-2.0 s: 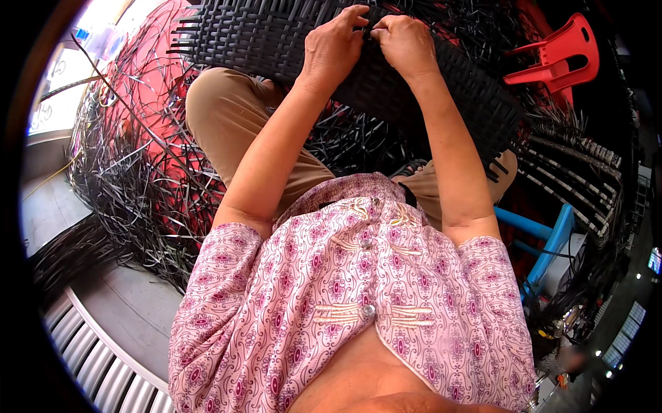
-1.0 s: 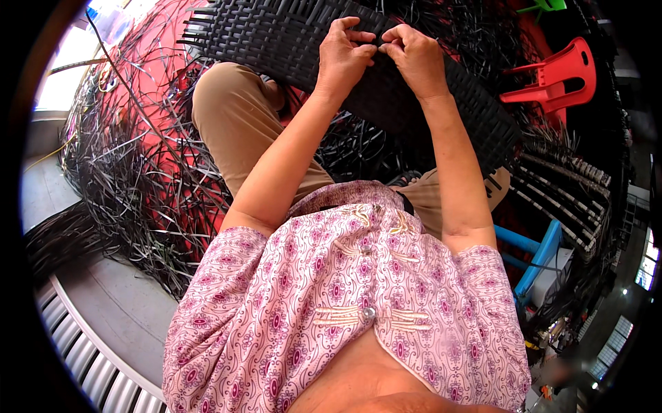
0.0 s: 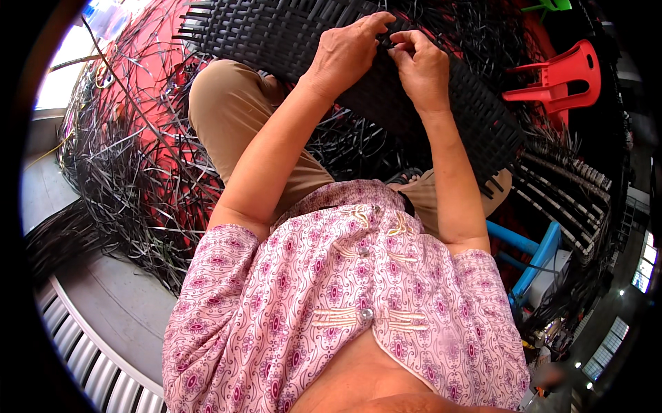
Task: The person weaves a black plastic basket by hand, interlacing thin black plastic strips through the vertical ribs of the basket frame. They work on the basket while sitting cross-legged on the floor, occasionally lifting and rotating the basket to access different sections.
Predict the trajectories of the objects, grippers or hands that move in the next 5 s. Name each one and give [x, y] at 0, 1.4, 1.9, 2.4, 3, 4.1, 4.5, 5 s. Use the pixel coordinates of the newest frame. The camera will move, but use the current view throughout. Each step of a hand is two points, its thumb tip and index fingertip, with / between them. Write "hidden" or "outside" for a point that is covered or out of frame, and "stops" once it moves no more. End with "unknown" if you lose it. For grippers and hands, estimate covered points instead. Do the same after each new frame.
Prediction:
black woven plastic basket panel: [381, 76] [376, 80] [371, 74] [376, 75] [374, 75] [369, 71] [365, 68] [362, 66]
thin black plastic weaving strip: [391, 43] [365, 21] [376, 16] [370, 21] [362, 32] [357, 27] [347, 24] [307, 5]
left hand: [376, 42]/[387, 18] [364, 5]/outside [352, 23]/[347, 11] [356, 26]/[353, 13] [350, 24]/[349, 12] [347, 24]/[344, 10] [331, 18]/[330, 12] outside
right hand: [393, 48]/[396, 39] [371, 21]/[368, 17] [380, 17]/[377, 16] [377, 21]/[374, 20] [366, 32]/[370, 24] [356, 29]/[363, 20] [358, 49]/[368, 28] [362, 39]/[368, 24]

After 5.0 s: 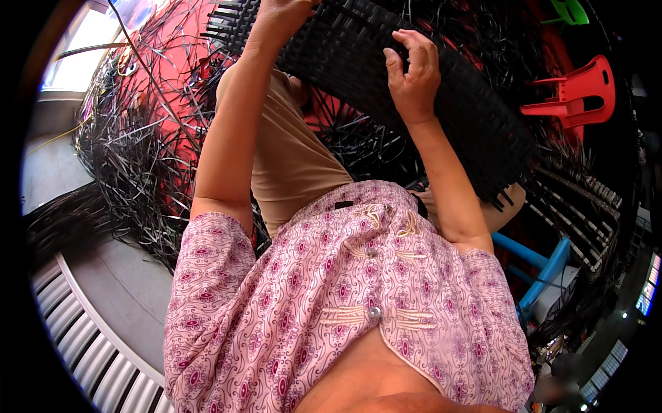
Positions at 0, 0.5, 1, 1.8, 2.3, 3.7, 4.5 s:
black woven plastic basket panel: [388, 72] [384, 72] [386, 69] [388, 74] [388, 72] [419, 95] [447, 86]
thin black plastic weaving strip: [336, 10] [336, 0] [373, 13] [359, 22] [358, 20] [328, 10] [356, 9]
left hand: outside outside [356, 22]/[346, 9] [346, 16]/[347, 7] [345, 18]/[344, 6] outside [334, 0]/outside
right hand: [388, 47]/[395, 32] outside [382, 11]/[378, 14] [369, 23]/[372, 26] [368, 23]/[363, 19] [513, 171]/[518, 172] [553, 152]/[553, 150]

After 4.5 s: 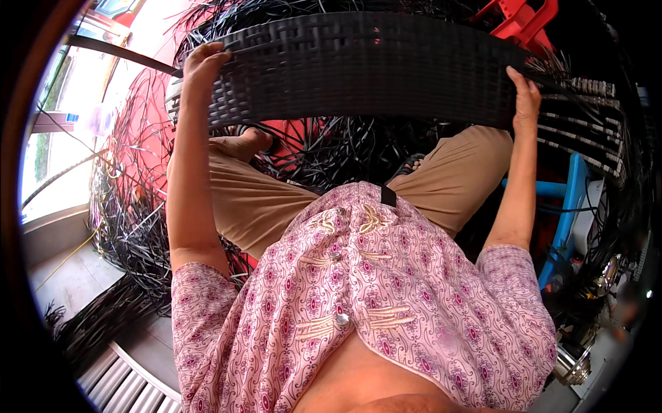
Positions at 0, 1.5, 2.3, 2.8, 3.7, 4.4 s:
black woven plastic basket panel: [357, 67] [326, 92] [345, 78] [353, 76] [372, 77] [377, 78]
thin black plastic weaving strip: [248, 49] [294, 30] [361, 55] [370, 53] [329, 45] [319, 45]
left hand: [225, 54]/[222, 48] [283, 6]/outside [296, 48]/[291, 40] [325, 49]/[311, 39] [315, 47]/[303, 39] [306, 50]/[299, 40]
right hand: [509, 70]/[510, 67] [318, 19]/[307, 29] [368, 21]/[358, 24] [389, 14]/[380, 24] [336, 41]/[340, 44] [331, 44]/[334, 42]

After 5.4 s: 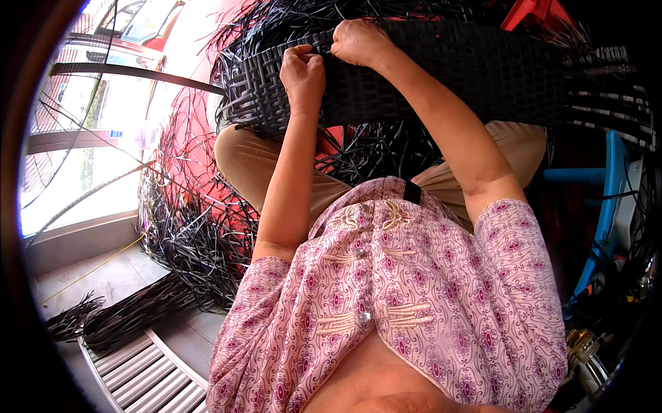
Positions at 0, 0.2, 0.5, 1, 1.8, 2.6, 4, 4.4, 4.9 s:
black woven plastic basket panel: [393, 74] [393, 72] [391, 72] [391, 72] [384, 73] [340, 85] [382, 71] stops
thin black plastic weaving strip: [327, 53] [328, 53] [326, 52] [320, 52] [323, 46] [262, 53] [307, 59] stops
left hand: [316, 57]/[306, 49] [315, 57]/[308, 49] [314, 57]/[307, 51] [315, 52]/[304, 50] [289, 60]/[279, 60] [248, 44]/[244, 40] [293, 60]/[286, 54] [300, 61]/[286, 52] [298, 62]/[287, 55]
right hand: [335, 47]/[340, 45] [337, 49]/[339, 44] [341, 47]/[337, 42] [328, 49]/[330, 43] [335, 45]/[322, 32] [272, 44]/[270, 49] [311, 54]/[316, 52] [310, 56]/[309, 52] [308, 54]/[309, 51]

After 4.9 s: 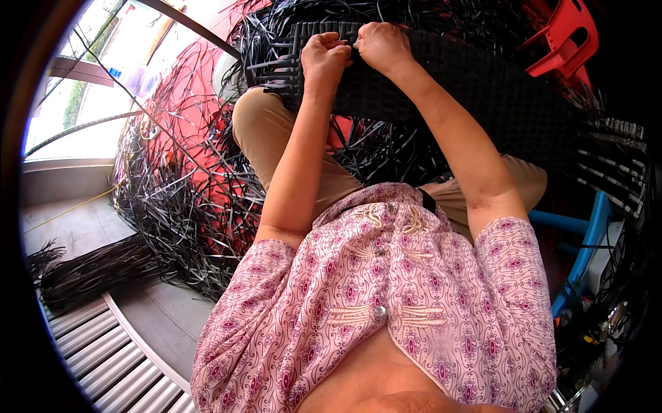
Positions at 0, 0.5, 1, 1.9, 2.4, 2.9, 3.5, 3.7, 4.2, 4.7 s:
black woven plastic basket panel: [424, 78] [423, 77] [409, 81] [414, 77] [412, 77] [416, 79] [425, 79] [426, 79] [426, 78] [418, 78]
thin black plastic weaving strip: [353, 46] [360, 47] [319, 33] [327, 34] [323, 33] [342, 28] [337, 33] [336, 38] [334, 43] [324, 42]
left hand: [350, 46]/[337, 36] [332, 42]/[324, 39] [307, 29]/[300, 21] [320, 35]/[314, 19] [312, 26]/[315, 20] [330, 41]/[323, 36] [325, 39]/[318, 29] [322, 41]/[316, 32] [322, 42]/[319, 34] [316, 41]/[309, 35]
right hand: [361, 42]/[362, 39] [365, 49]/[358, 33] [329, 32]/[324, 27] [331, 32]/[331, 37] [331, 31]/[328, 33] [347, 20]/[341, 26] [342, 28]/[343, 35] [343, 36]/[349, 40] [338, 39]/[347, 37] [329, 42]/[339, 36]

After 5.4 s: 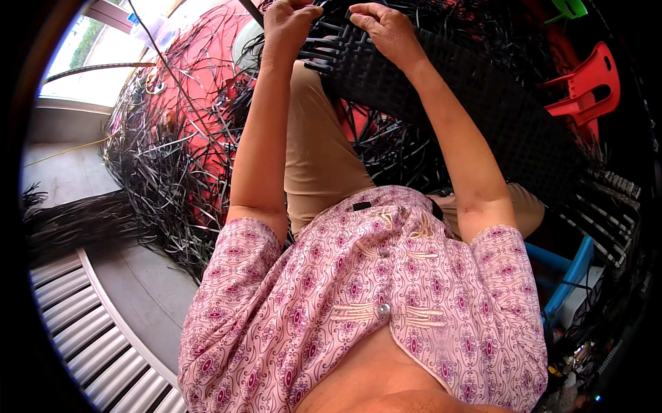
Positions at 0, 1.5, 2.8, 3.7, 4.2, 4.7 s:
black woven plastic basket panel: [447, 91] [459, 98] [457, 101] [452, 96] [452, 93] [466, 108]
thin black plastic weaving strip: [336, 14] [363, 23] [363, 22] [358, 33] [360, 28] [351, 33]
left hand: [319, 7]/[314, 3] [338, 21]/[334, 17] [344, 24]/[341, 16] [348, 25]/[343, 19] [347, 26]/[352, 19] [347, 34]/[354, 27]
right hand: [355, 17]/[356, 11] [387, 24]/[377, 25] [373, 21]/[368, 19] [370, 36]/[365, 31] [369, 32]/[362, 31] [364, 39]/[356, 37]

